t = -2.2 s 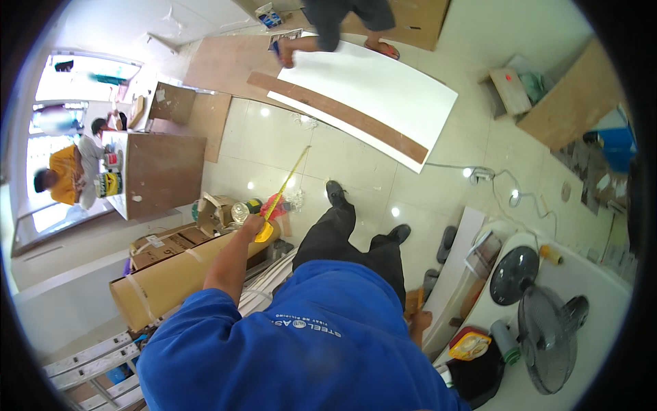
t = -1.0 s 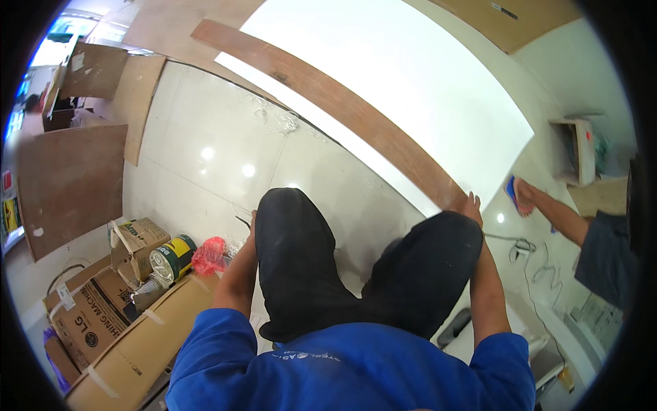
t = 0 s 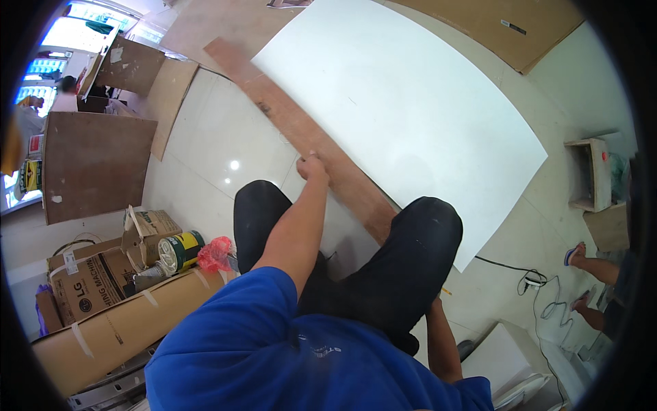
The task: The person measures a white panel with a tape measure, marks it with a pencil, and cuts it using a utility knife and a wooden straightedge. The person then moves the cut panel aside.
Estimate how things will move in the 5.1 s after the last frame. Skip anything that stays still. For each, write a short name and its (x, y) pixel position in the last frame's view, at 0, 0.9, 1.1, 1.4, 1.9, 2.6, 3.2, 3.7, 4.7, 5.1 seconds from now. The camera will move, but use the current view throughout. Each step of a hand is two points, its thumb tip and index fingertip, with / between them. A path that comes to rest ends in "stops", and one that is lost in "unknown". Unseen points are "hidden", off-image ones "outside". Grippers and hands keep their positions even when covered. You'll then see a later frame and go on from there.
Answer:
white laminate panel: (402, 118) (399, 122) (398, 122) (402, 111) (406, 96) (424, 23) (311, 43) (293, 74) (283, 117) (264, 95)
long wooden straightedge: (320, 149) (309, 166) stops
yellow pencil: (446, 291) hidden hidden hidden (543, 239) (486, 233) (401, 176) (395, 165) (377, 136) (320, 80)
left hand: (312, 152)/(307, 156) (358, 171)/(356, 148) (359, 173)/(358, 152) (354, 168)/(354, 151) (349, 137)/(352, 135) unknown
right hand: (433, 266)/(426, 270) (448, 263)/(471, 253) (448, 262)/(473, 255) (455, 268)/(475, 257) (543, 238)/(547, 235) (526, 220)/(527, 214) (408, 137)/(402, 137) (394, 162)/(392, 165) (360, 82)/(357, 87) (310, 34)/(309, 33)

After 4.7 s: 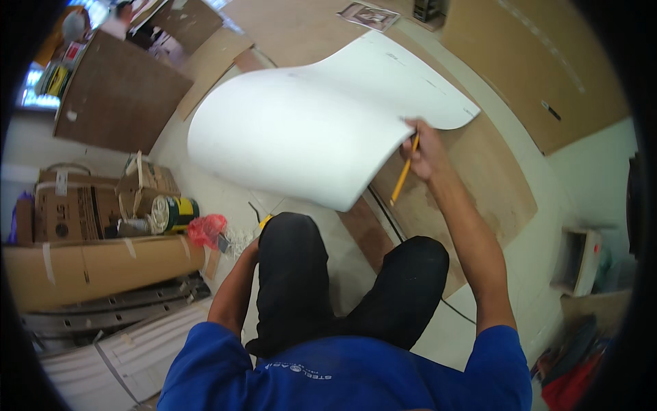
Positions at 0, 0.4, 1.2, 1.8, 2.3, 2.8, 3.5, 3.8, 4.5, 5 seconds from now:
white laminate panel: (318, 123) (308, 96) (352, 155) (352, 156) (358, 159) (358, 159) (331, 163) (320, 162) (326, 146) (355, 141)
yellow pencil: (404, 172) (373, 104) (436, 225) (457, 287) (382, 248) (313, 199) (244, 283) (209, 255) hidden hidden
left hand: (278, 234)/(284, 243) (288, 196)/(302, 203) (240, 264)/(241, 270) (269, 222)/(270, 227) (368, 256)/(375, 238) (318, 208)/(313, 212) (254, 276)/(255, 282) (224, 254)/(222, 259) (210, 209)/(216, 201) (275, 237)/(266, 229)
right hand: (407, 119)/(402, 123) (380, 60)/(378, 59) (389, 293)/(385, 296) (478, 258)/(472, 259) (421, 219)/(396, 198) (436, 242)/(439, 233) (389, 213)/(391, 202) (370, 208)/(372, 194) (362, 219)/(359, 199) (429, 209)/(437, 189)

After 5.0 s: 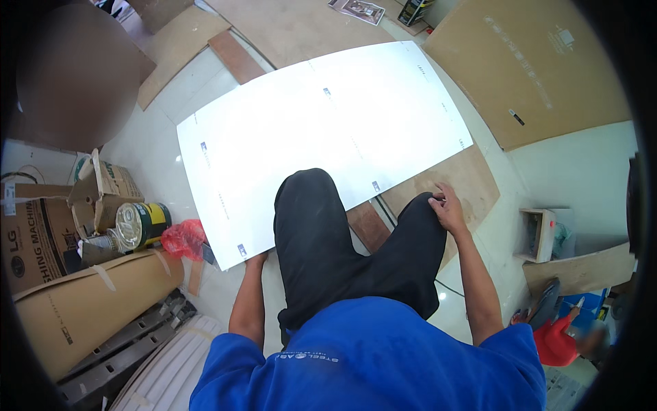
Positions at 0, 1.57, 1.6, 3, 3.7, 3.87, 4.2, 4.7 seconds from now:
yellow tape measure: hidden (463, 167) (461, 168) (382, 179) (392, 180) (388, 182) (374, 188) (372, 194)
yellow pencil: hidden (457, 157) (456, 157) hidden (387, 181) (392, 178) (386, 181) (383, 187)
left hand: (259, 238)/(247, 230) (460, 150)/(468, 167) (458, 151)/(466, 167) (392, 180)/(382, 175) (392, 187)/(386, 179) (395, 185)/(390, 176) (388, 188)/(383, 180) (384, 192)/(376, 184)
right hand: (430, 200)/(435, 182) (475, 177)/(474, 170) (474, 177)/(472, 170) (461, 142)/(460, 147) (461, 143)/(463, 144) (463, 145)/(465, 147) stops

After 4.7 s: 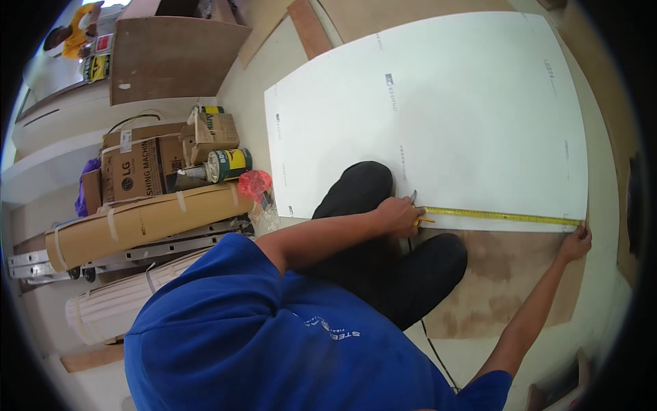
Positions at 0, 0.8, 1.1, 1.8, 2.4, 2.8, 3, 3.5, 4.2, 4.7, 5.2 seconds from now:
yellow tape measure: (417, 218) (415, 221) (413, 225) (416, 224) (413, 223) (409, 222) (413, 224) (414, 219) (411, 227) (445, 222) (445, 217)
yellow pencil: (423, 221) (413, 220) (414, 223) (416, 224) (414, 221) (414, 221) (416, 223) (417, 218) (414, 227) (452, 197) (461, 188)
left hand: (415, 228)/(421, 211) (406, 229)/(414, 208) (405, 233)/(413, 212) (409, 233)/(416, 213) (406, 228)/(413, 211) (405, 228)/(412, 211) (407, 229)/(414, 212) (410, 227)/(418, 211) (403, 234)/(422, 211) (448, 212)/(437, 193) (457, 208)/(442, 191)
right hand: (584, 222)/(585, 224) (537, 215)/(558, 224) (518, 211)/(541, 219) (519, 214)/(540, 218) (473, 213)/(510, 217) (469, 212)/(502, 216) (470, 213)/(502, 216) (461, 212)/(505, 212) (462, 211)/(512, 211) stops

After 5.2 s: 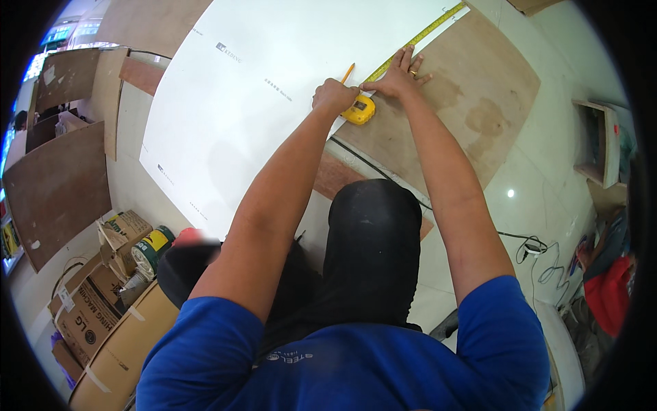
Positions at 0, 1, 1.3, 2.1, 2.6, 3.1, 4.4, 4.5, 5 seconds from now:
yellow pencil: (347, 75) (352, 71) (349, 72) (334, 62) (328, 68) (332, 75) stops
left hand: (360, 91)/(336, 96) (363, 91)/(339, 86) (356, 91)/(336, 86) (330, 71)/(336, 61) (343, 64)/(342, 65) (354, 78)/(349, 78) stops

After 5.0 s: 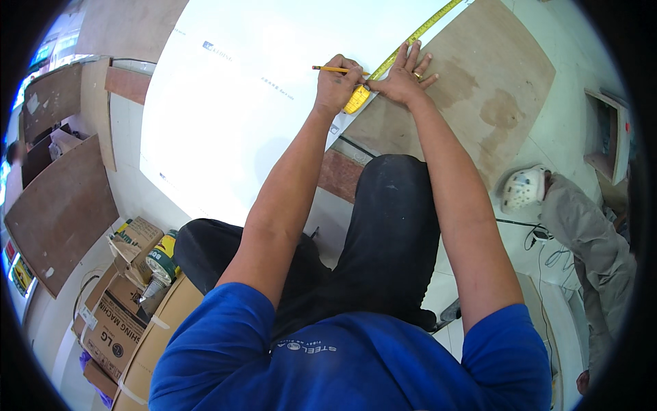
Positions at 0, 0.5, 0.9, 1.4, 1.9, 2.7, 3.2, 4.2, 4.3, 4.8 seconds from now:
yellow tape measure: (356, 99) (355, 99) (354, 94) (344, 67) (268, 8) outside outside (197, 5) (190, 16) (194, 20)
yellow pencil: (340, 70) (333, 62) (357, 84) (348, 48) outside outside outside (189, 13) (182, 27) (188, 20)
left hand: (361, 69)/(355, 72) (349, 77)/(342, 70) (363, 106)/(349, 91) (349, 77)/(335, 66) (272, 16)/(260, 8) outside outside (203, 12)/(196, 12) (196, 24)/(189, 23) (195, 26)/(186, 26)

